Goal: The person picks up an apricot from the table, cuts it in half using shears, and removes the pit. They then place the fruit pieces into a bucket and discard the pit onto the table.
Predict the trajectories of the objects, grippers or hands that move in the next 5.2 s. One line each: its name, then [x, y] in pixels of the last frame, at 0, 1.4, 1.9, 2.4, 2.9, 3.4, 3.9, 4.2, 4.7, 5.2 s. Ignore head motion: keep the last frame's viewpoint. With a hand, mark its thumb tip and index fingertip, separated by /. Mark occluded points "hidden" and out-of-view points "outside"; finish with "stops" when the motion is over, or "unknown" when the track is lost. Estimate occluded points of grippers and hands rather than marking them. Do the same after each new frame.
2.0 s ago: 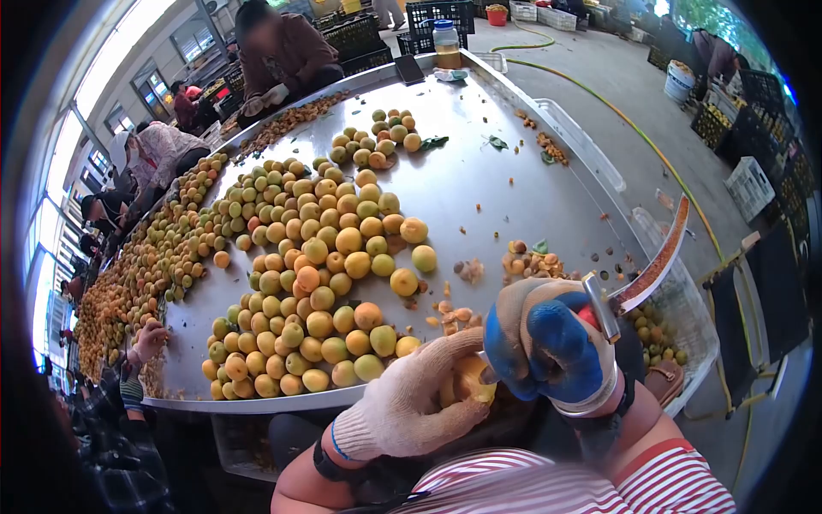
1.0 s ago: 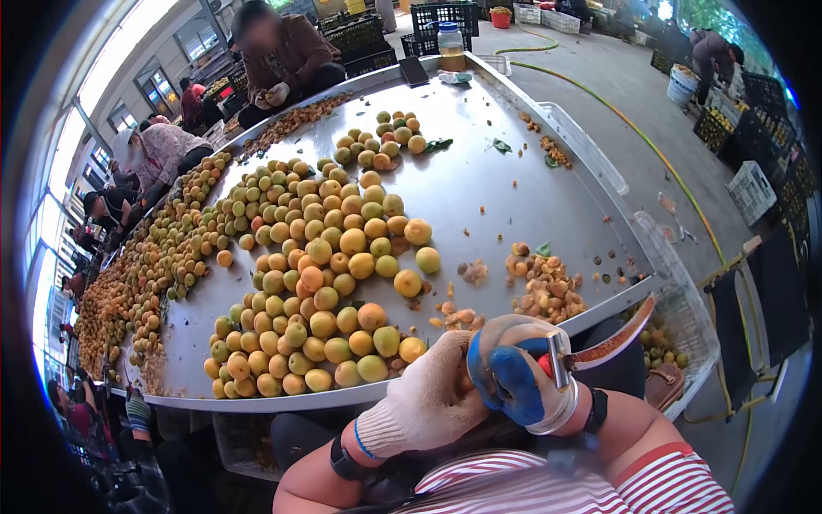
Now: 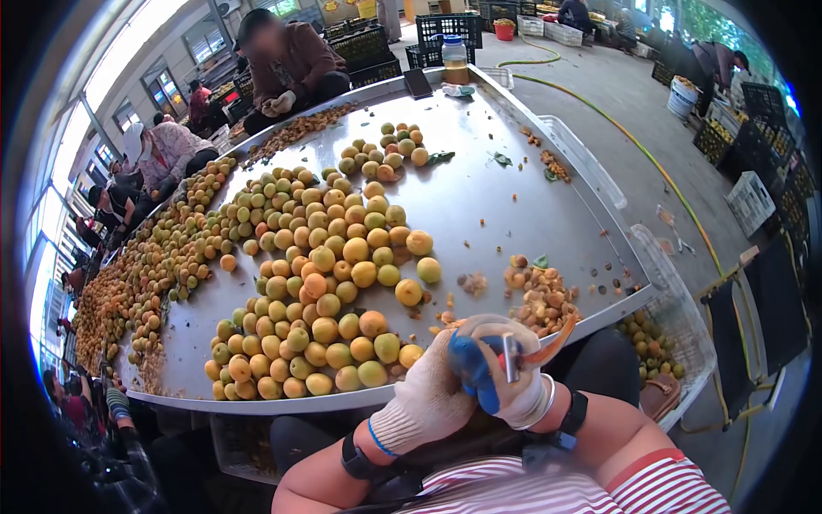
curved knife with red handle: [524, 359] [469, 300] [483, 292] [468, 297] [488, 317] [498, 335] [513, 351] [516, 352] [530, 374] [543, 373]
cut apricot: hidden [433, 322] [444, 309] [436, 318] [445, 330] [460, 342] [474, 356] [475, 354] [481, 404] hidden
thin apricot slice: hidden hidden hidden hidden hidden hidden hidden hidden [408, 320] [463, 382]
left hand: [489, 382]/[486, 341] [412, 332]/[420, 292] [435, 322]/[426, 299] [431, 329]/[426, 298] [427, 333]/[430, 318] [462, 373]/[453, 341] [467, 389]/[470, 364] [458, 373]/[466, 355] [381, 337]/[396, 333] [428, 390]/[442, 393]
right hand: [456, 354]/[457, 348] [439, 305]/[443, 311] [453, 290]/[456, 301] [444, 301]/[440, 302] [462, 326]/[448, 303] [466, 353]/[455, 328] [476, 381]/[469, 331] [476, 382]/[468, 333] [500, 421]/[471, 362] [492, 403]/[483, 358]

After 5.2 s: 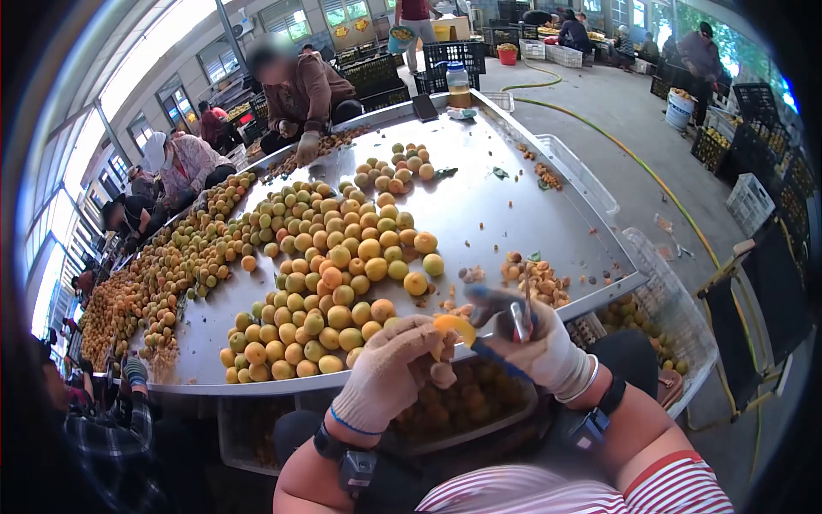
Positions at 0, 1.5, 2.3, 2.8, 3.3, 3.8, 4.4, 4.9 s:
curved knife with red handle: [524, 317] [526, 304] [511, 285] [503, 281] [499, 282] [504, 287] [525, 268] [509, 280]
thin apricot slice: [456, 325] [458, 343] hidden hidden hidden hidden [433, 361] [457, 293]
left hand: [427, 329]/[439, 336] [420, 365]/[422, 338] outside outside outside outside [420, 371]/[417, 343] [436, 319]/[434, 296]
right hand: [482, 345]/[473, 305] [498, 306]/[469, 312] [473, 290]/[464, 299] [467, 289]/[466, 291] [468, 290]/[460, 293] [473, 291]/[464, 300] [491, 270]/[481, 275] [465, 290]/[459, 285]

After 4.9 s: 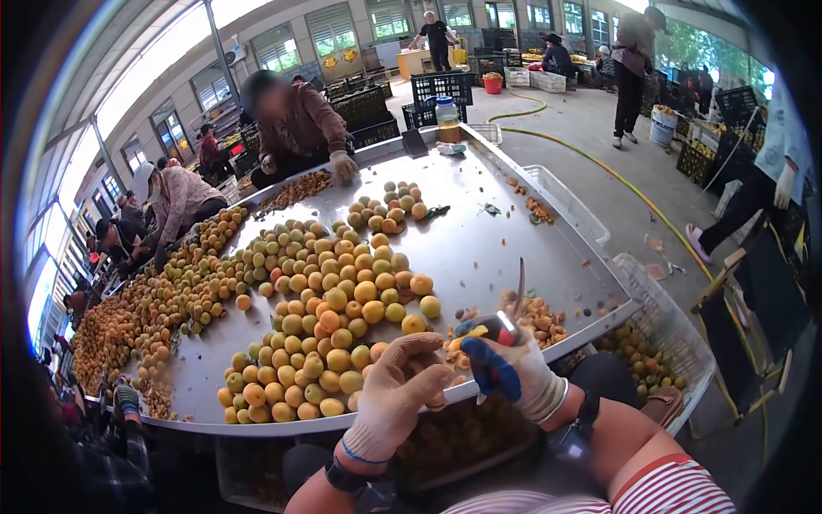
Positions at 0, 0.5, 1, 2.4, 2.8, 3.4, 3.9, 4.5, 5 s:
curved knife with red handle: [510, 326] [508, 343] [632, 398] hidden [517, 361] [506, 353] [467, 374] [454, 366] [470, 367]
thin apricot slice: [460, 342] [463, 355] [546, 438] hidden [474, 380] [355, 512] outside hidden hidden
left hand: [441, 368]/[437, 345] [448, 367]/[445, 354] [431, 371]/[441, 354] [470, 391]/[484, 381] [464, 383]/[473, 379] [365, 386]/[374, 380] outside outside outside
right hand: [468, 339]/[461, 334] [468, 353]/[462, 348] [547, 439]/[549, 407] outside [489, 376]/[481, 357] [476, 356]/[470, 352] [449, 348]/[442, 349] [436, 347]/[434, 347] [448, 345]/[451, 350]

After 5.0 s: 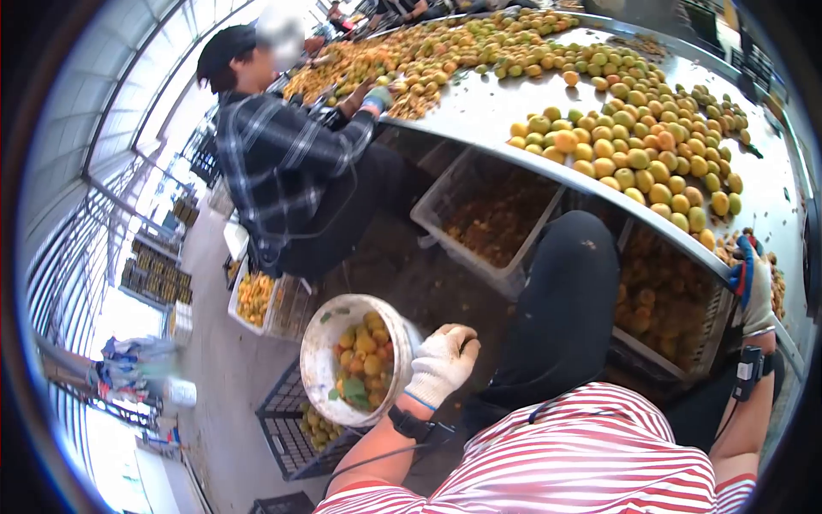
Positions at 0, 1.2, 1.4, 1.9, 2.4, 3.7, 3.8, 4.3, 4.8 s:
curved knife with red handle: [744, 267] [742, 239] [744, 240] [740, 240] [740, 242] stops
whole blemished apricot: hidden [360, 353] [350, 355] [359, 360] [359, 350] [391, 372] [393, 367] [380, 334] [388, 265]
left hand: [475, 342]/[473, 338] [362, 364]/[361, 340] [344, 367]/[354, 338] [363, 384]/[361, 336] [327, 360]/[374, 323] [409, 394]/[379, 338] [408, 392]/[379, 335] [335, 353]/[410, 297] [380, 282]/[384, 235]
right hand: [747, 235]/[743, 242] [734, 236]/[733, 228] [732, 240]/[732, 231] [733, 236]/[731, 234] [733, 237]/[731, 235] [734, 240]/[736, 235] [733, 242]/[735, 238] stops

